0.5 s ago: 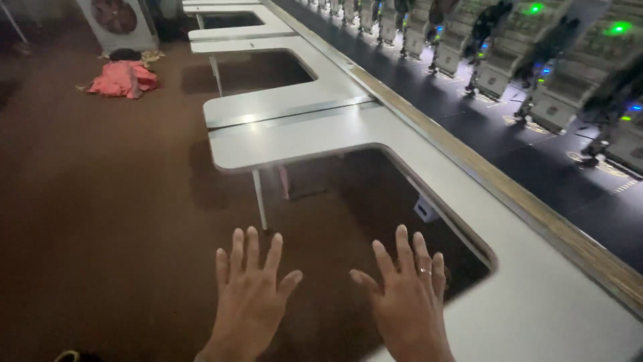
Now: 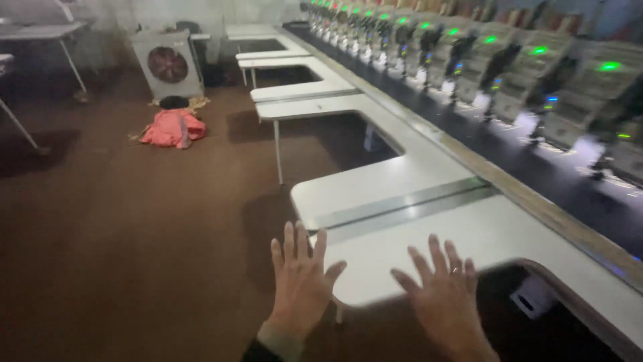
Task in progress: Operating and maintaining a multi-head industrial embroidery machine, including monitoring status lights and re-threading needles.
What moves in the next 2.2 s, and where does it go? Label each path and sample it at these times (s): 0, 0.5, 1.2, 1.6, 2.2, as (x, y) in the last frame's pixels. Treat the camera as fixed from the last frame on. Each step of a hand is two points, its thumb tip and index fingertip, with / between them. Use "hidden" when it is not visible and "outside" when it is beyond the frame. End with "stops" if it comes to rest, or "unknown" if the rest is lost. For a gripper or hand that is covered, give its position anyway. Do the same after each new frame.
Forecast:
left hand: (343, 262)/(322, 229) outside unknown
right hand: (398, 279)/(412, 248) outside unknown

